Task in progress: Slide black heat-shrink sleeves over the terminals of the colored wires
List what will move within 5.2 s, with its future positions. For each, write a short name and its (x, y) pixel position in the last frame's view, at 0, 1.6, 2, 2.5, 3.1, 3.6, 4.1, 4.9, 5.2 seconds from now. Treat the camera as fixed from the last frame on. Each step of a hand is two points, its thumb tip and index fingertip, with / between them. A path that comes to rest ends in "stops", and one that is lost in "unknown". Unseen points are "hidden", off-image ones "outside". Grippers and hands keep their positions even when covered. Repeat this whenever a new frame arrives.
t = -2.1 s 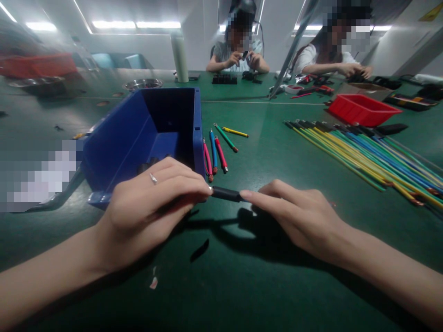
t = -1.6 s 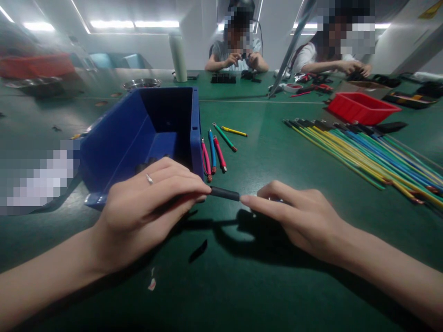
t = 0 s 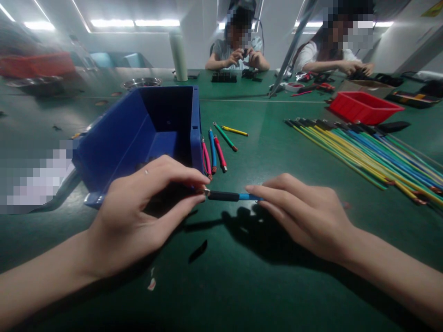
blue wire with ring terminal: (253, 196) (253, 202) (259, 197) (260, 201) (266, 199) (265, 191) (284, 167) (294, 180) (284, 184)
black heat-shrink sleeve: (224, 196) (228, 208) (234, 194) (230, 198) (216, 187) (214, 175) (263, 138) (271, 150) (262, 152)
left hand: (196, 191)/(205, 186) (193, 205)/(202, 207) (191, 199)/(203, 192) (191, 199)/(202, 199) (172, 182)/(179, 193) (177, 173)/(184, 180) (194, 184)/(182, 191) (197, 185)/(186, 193) (194, 189)/(180, 198)
right hand: (267, 199)/(246, 192) (278, 196)/(253, 195) (279, 195)/(252, 190) (276, 201)/(249, 194) (271, 206)/(288, 217) (271, 204)/(291, 220) (277, 173)/(289, 191) (282, 193)/(294, 198) (280, 192)/(294, 203)

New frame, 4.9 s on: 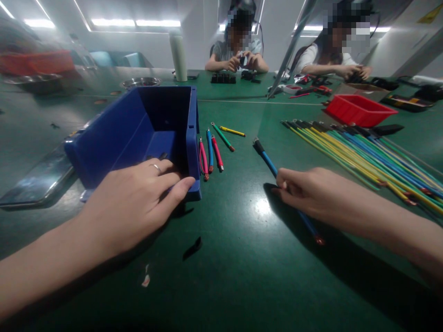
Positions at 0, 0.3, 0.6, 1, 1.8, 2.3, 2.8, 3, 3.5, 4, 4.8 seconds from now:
blue wire with ring terminal: (278, 175) (265, 178) (268, 168) (278, 157) (303, 144) (306, 141) (305, 138) (303, 142) stops
black heat-shrink sleeve: (259, 148) (247, 148) (251, 139) (251, 132) (274, 120) stops
red wire with ring terminal: (217, 152) (217, 152) (217, 152) (217, 152) (217, 152) (217, 152) (217, 152) (217, 152) (217, 152) (216, 152) (225, 171)
left hand: (189, 182)/(180, 191) (186, 185)/(175, 195) (186, 181)/(174, 195) (183, 181)/(171, 195) (181, 182)/(172, 191) (183, 184)/(175, 190) (184, 181)/(176, 190) (185, 182)/(176, 189) (184, 180)/(176, 189) (183, 179)/(175, 191) (183, 180)/(174, 194)
right hand: (275, 192)/(286, 197) (272, 191)/(286, 202) (278, 177)/(284, 186) (293, 165)/(294, 174) (314, 150)/(316, 164) (305, 155)/(310, 157) (298, 155)/(300, 153) (284, 160)/(282, 153) (228, 214)/(209, 181) (228, 216)/(212, 186) (234, 209)/(225, 199)

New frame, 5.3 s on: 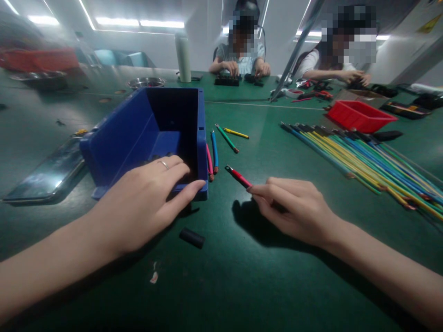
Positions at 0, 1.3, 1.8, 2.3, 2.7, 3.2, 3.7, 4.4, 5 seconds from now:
red wire with ring terminal: (244, 182) (256, 182) (255, 186) (256, 190) (253, 189) (251, 191) (249, 194) (247, 205) (248, 208)
black heat-shrink sleeve: hidden (201, 186) (205, 189) (204, 190) (205, 192) (207, 193) (208, 194) (216, 204) (219, 207)
left hand: (202, 182)/(192, 185) (202, 187)/(205, 184) (204, 193)/(213, 186) (203, 193)/(212, 185) (204, 197)/(214, 189) (205, 200)/(216, 190) (209, 202)/(217, 192) (206, 207)/(217, 197) (212, 209)/(220, 198)
right hand: (257, 194)/(250, 198) (257, 185)/(260, 190) (259, 187)/(254, 189) (265, 191)/(253, 187) (264, 194)/(251, 186) (266, 193)/(245, 184) (263, 199)/(244, 188) (261, 208)/(242, 193) (261, 209)/(242, 195)

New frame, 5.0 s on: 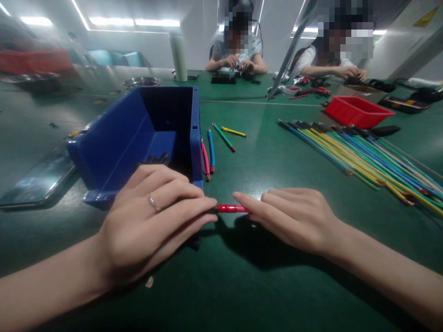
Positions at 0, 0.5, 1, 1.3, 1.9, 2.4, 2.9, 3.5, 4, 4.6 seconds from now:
red wire with ring terminal: (241, 209) (241, 213) (248, 204) (249, 205) (249, 211) (248, 215) (247, 221) (247, 211) (246, 213) (250, 208)
black heat-shrink sleeve: (211, 209) (216, 214) (218, 201) (219, 203) (223, 210) (226, 214) (228, 219) (230, 210) stops
left hand: (203, 211)/(212, 200) (208, 218)/(218, 203) (191, 204)/(203, 194) (192, 203)/(203, 196) (200, 205)/(208, 203) (203, 211)/(208, 208) (209, 216)/(216, 213) (202, 208)/(212, 203) stops
right hand: (255, 210)/(236, 195) (253, 216)/(238, 198) (262, 210)/(243, 194) (259, 208)/(242, 193) (259, 213)/(242, 199) (257, 218)/(238, 202) (253, 222)/(235, 203) (256, 213)/(241, 206) (260, 208)/(238, 203) (262, 206)/(242, 198)

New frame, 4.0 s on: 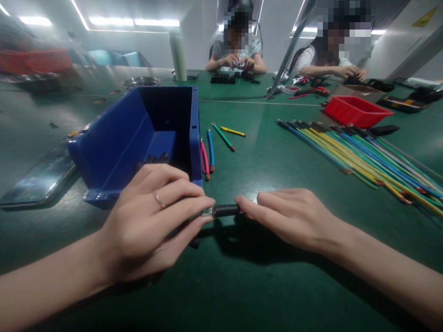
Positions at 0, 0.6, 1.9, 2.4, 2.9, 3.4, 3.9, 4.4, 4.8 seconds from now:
red wire with ring terminal: (244, 211) (248, 206) (246, 206) (248, 206) (246, 209) (256, 198) (260, 178) (263, 181) (264, 182)
black heat-shrink sleeve: (228, 210) (228, 207) (229, 206) (228, 206) (224, 210) (232, 190) (243, 173) stops
left hand: (202, 209)/(211, 203) (202, 208)/(210, 203) (203, 210)/(211, 201) (202, 209)/(212, 200) (195, 206)/(202, 208) (200, 217)/(207, 214) (206, 251)/(205, 249) (188, 261)/(201, 253) (184, 263)/(200, 257)
right hand: (257, 206)/(236, 202) (260, 204)/(240, 197) (263, 198)/(237, 198) (256, 206)/(243, 200) (248, 211)/(243, 209) (253, 200)/(265, 207) (262, 180)/(268, 183) (272, 188)/(268, 184) (281, 189)/(271, 193)

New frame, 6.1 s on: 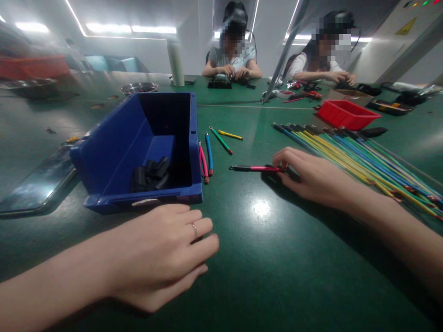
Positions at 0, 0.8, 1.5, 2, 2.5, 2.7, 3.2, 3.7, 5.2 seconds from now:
red wire with ring terminal: (263, 169) (270, 160) (280, 152) (287, 151) (289, 151) (290, 150) (289, 151) (289, 147) (292, 138)
black heat-shrink sleeve: (242, 169) (252, 161) (260, 145) (270, 138) (270, 137) (272, 135) (272, 136) (270, 133) (275, 128)
left hand: (204, 260)/(204, 258) (206, 261)/(203, 259) (205, 261)/(203, 259) (205, 262)/(203, 260) (206, 260)/(203, 258) (206, 260)/(204, 258) (206, 261)/(203, 257) (206, 262)/(203, 258) (181, 261)/(202, 255)
right hand: (280, 172)/(274, 169) (285, 163)/(287, 163) (287, 160)/(298, 163) (286, 153)/(301, 166) (292, 155)/(298, 161) (297, 154)/(299, 159) (290, 157)/(293, 158) (292, 154)/(290, 154) (287, 155)/(288, 147)

